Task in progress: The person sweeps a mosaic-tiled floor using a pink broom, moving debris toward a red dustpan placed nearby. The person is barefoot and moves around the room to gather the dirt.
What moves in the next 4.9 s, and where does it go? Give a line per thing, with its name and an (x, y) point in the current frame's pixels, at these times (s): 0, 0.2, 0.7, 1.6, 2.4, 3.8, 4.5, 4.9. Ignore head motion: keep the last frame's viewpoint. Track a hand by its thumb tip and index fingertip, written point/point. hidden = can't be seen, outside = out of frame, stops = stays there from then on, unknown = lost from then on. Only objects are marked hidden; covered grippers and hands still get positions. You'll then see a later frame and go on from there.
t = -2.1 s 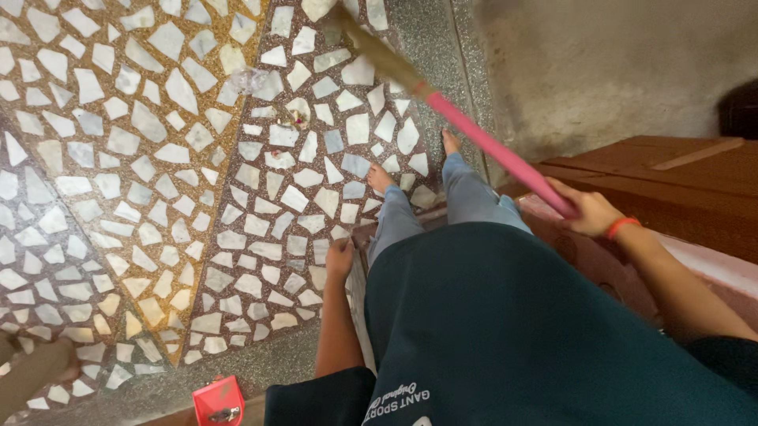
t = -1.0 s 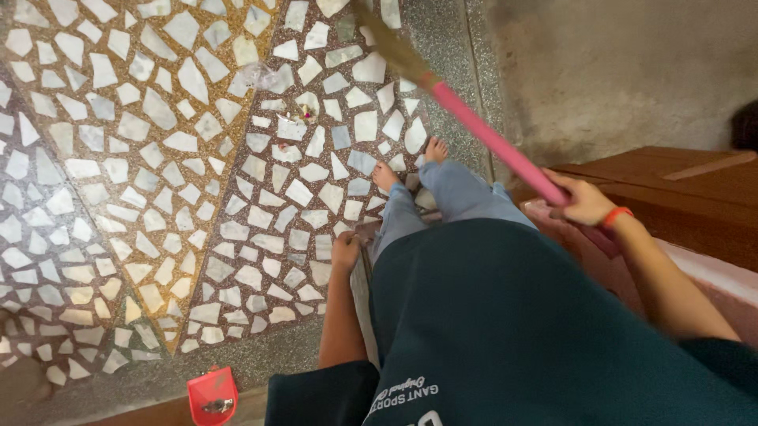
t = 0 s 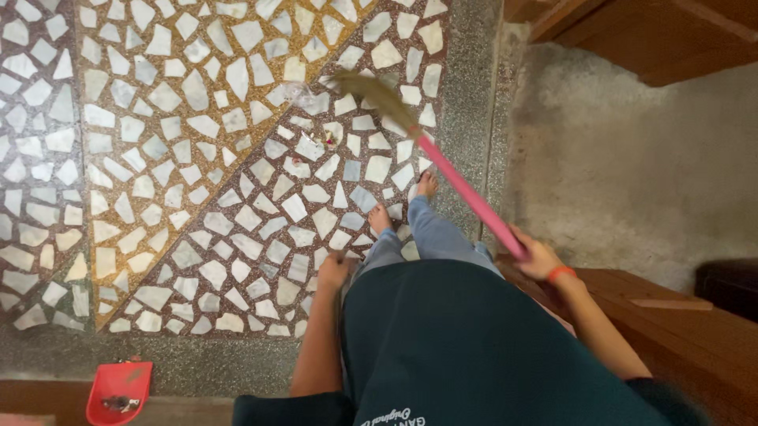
grass broom with pink handle: (434, 154) (497, 163) (429, 180) (510, 159) (391, 120) (400, 93) (524, 99) (431, 127)
left hand: (349, 257)/(345, 255) (346, 254)/(338, 248) (341, 277)/(337, 275) (343, 245)/(336, 241) (362, 241)/(353, 240) (371, 225)/(362, 226) stops
right hand: (510, 264)/(510, 223) (523, 273)/(531, 236) (485, 250)/(476, 229) (538, 233)/(537, 208) (477, 177)/(460, 152) (488, 142)/(469, 118) (576, 187)/(570, 155) (524, 174)/(500, 150)

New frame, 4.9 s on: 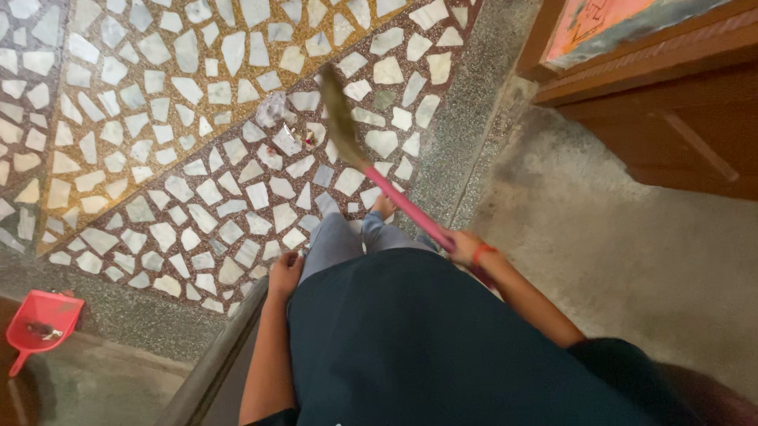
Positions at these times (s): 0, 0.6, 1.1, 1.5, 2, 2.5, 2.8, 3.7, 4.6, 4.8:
grass broom with pink handle: (381, 182) (457, 166) (438, 189) (373, 175) (467, 162) (466, 153) (401, 136) (468, 158) (390, 186) (402, 176)
left hand: (301, 257)/(296, 253) (303, 248)/(297, 244) (300, 248)/(294, 245) (296, 255)/(291, 253) (298, 247)/(293, 244) (290, 257)/(283, 254) (289, 269)/(283, 266) (315, 212)/(308, 209) (214, 111)/(244, 103) (168, 108)/(190, 107)
right hand: (452, 257)/(439, 225) (492, 291)/(498, 254) (465, 281)/(472, 253) (440, 246)/(428, 212) (482, 292)/(493, 254) (476, 242)/(483, 211) (444, 223)/(441, 189) (508, 312)/(515, 268) (636, 299)/(638, 267) (647, 280)/(656, 250)

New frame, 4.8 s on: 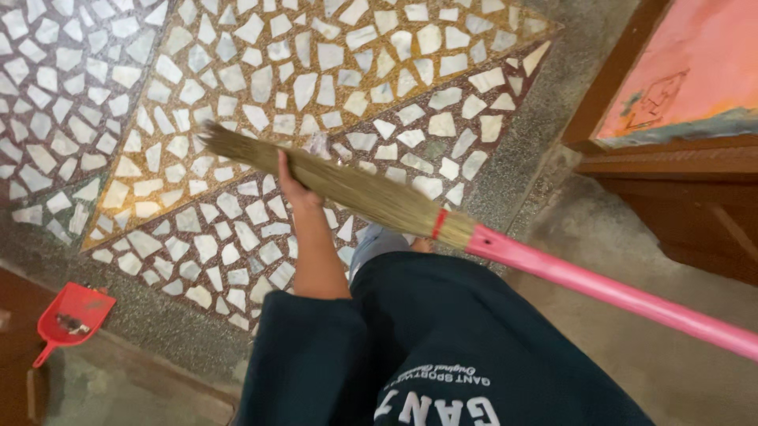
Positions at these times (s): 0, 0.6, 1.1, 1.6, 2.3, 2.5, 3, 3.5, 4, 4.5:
grass broom with pink handle: (483, 243) (529, 222) (565, 215) (561, 206) (529, 143) (508, 129) (572, 177) (514, 114) (594, 152) (548, 122)
left hand: (279, 154)/(295, 154) (147, 135)/(168, 144) (102, 92)/(121, 111) (246, 151)/(249, 162) (345, 208)/(333, 202) (342, 184)/(331, 175) (356, 173)/(346, 163) (362, 199)/(349, 189) (403, 178)/(391, 167) (387, 208)/(372, 200)
right hand: (705, 372)/(715, 344) (688, 353)/(710, 339) (559, 335)/(574, 335) (510, 296)/(517, 302) (518, 241)/(528, 221) (520, 242)/(538, 206) (525, 261)/(549, 242) (523, 215)/(531, 181) (550, 259)/(574, 234) (542, 219)/(551, 189)

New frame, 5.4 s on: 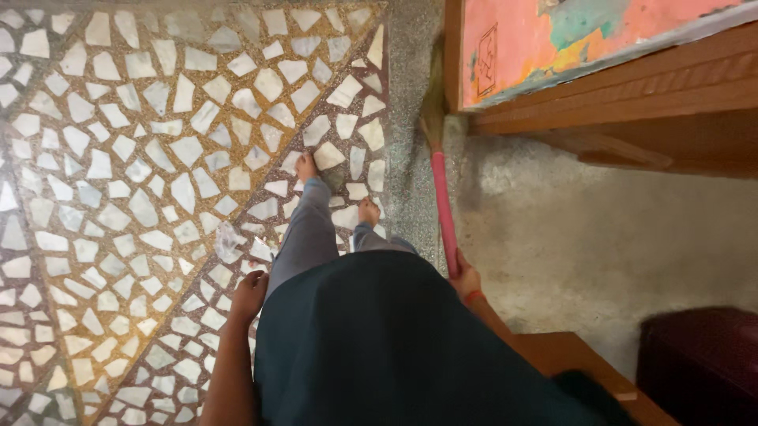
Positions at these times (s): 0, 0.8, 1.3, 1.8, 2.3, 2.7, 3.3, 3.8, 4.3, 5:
grass broom with pink handle: (441, 172) (411, 75) (391, 47) (287, 50) (206, 76) (344, 64) (298, 47) (192, 50) (221, 53) (344, 104)
left hand: (266, 275)/(262, 271) (205, 238)/(198, 232) (196, 230)/(190, 225) (188, 255)/(182, 251) (187, 273)/(182, 270) (192, 249)/(187, 246) (186, 250)/(182, 247) (213, 252)/(213, 250) (209, 259)/(212, 258) (209, 248)/(207, 246)
right hand: (443, 271)/(457, 245) (423, 173)/(432, 137) (404, 148)/(413, 114) (340, 145)/(335, 110) (309, 141)/(287, 110) (376, 195)/(381, 155) (341, 148)/(344, 109) (283, 113)/(265, 83) (340, 145)/(320, 102) (385, 204)/(389, 167)

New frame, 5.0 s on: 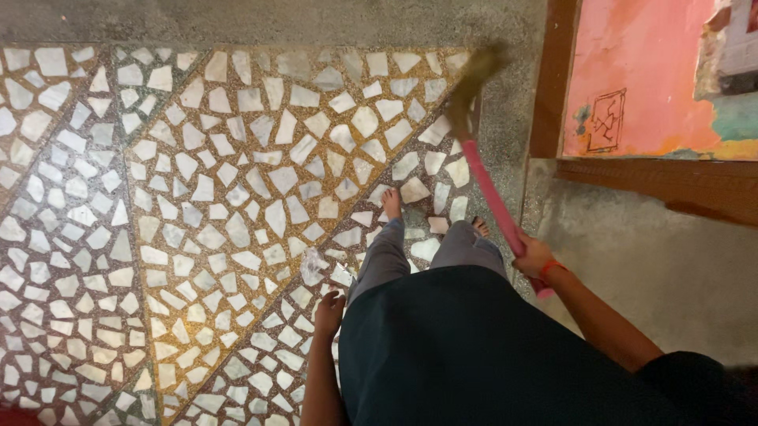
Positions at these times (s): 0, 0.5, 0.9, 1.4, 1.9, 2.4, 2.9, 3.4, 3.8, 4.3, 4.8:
grass broom with pink handle: (476, 163) (381, 160) (395, 155) (541, 218) (429, 197) (372, 185) (556, 246) (487, 272) (419, 262) (410, 287) (454, 296)
left hand: (345, 294)/(338, 288) (352, 298)/(345, 294) (358, 288)/(349, 282) (364, 278)/(355, 271) (360, 288)/(352, 282) (342, 319)/(333, 313) (397, 342)/(390, 336) (403, 389)/(392, 381) outside/(416, 423) outside outside
right hand: (515, 263)/(517, 226) (462, 225)/(441, 192) (496, 252)/(478, 217) (571, 338)/(574, 301) (518, 279)/(496, 248) (466, 261)/(445, 223) (603, 383)/(605, 346) (561, 358)/(545, 326) (503, 306)/(480, 282) (531, 326)/(502, 301) (556, 310)/(523, 282)

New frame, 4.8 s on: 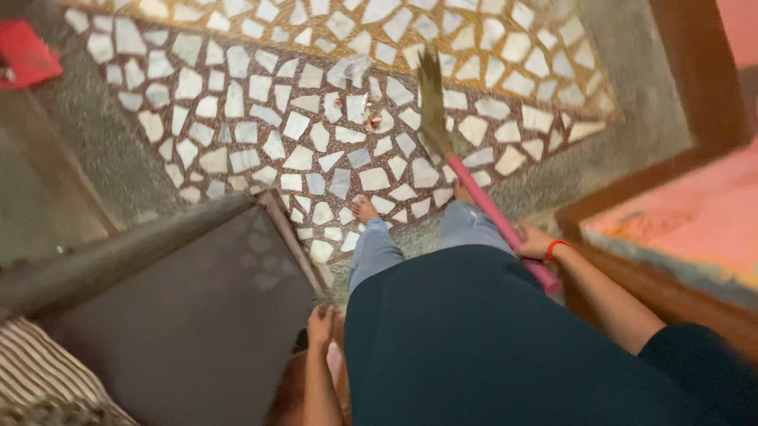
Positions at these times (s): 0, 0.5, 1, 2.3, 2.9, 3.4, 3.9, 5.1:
grass broom with pink handle: (461, 172) (512, 147) (509, 171) (371, 108) (475, 215) (402, 104) (428, 99) (457, 40)
left hand: (334, 301)/(326, 298) (438, 308)/(429, 302) (494, 323)/(485, 323) (567, 277)/(559, 276) (586, 252)/(580, 255) (587, 234)/(580, 239) (596, 214)/(586, 218) (674, 151)/(659, 161)
right hand: (516, 255)/(512, 220) (581, 199)/(577, 194) (695, 189)/(660, 164) (418, 91)/(400, 84) (526, 156)/(492, 171) (453, 66)/(431, 63) (518, 39)/(475, 43) outside

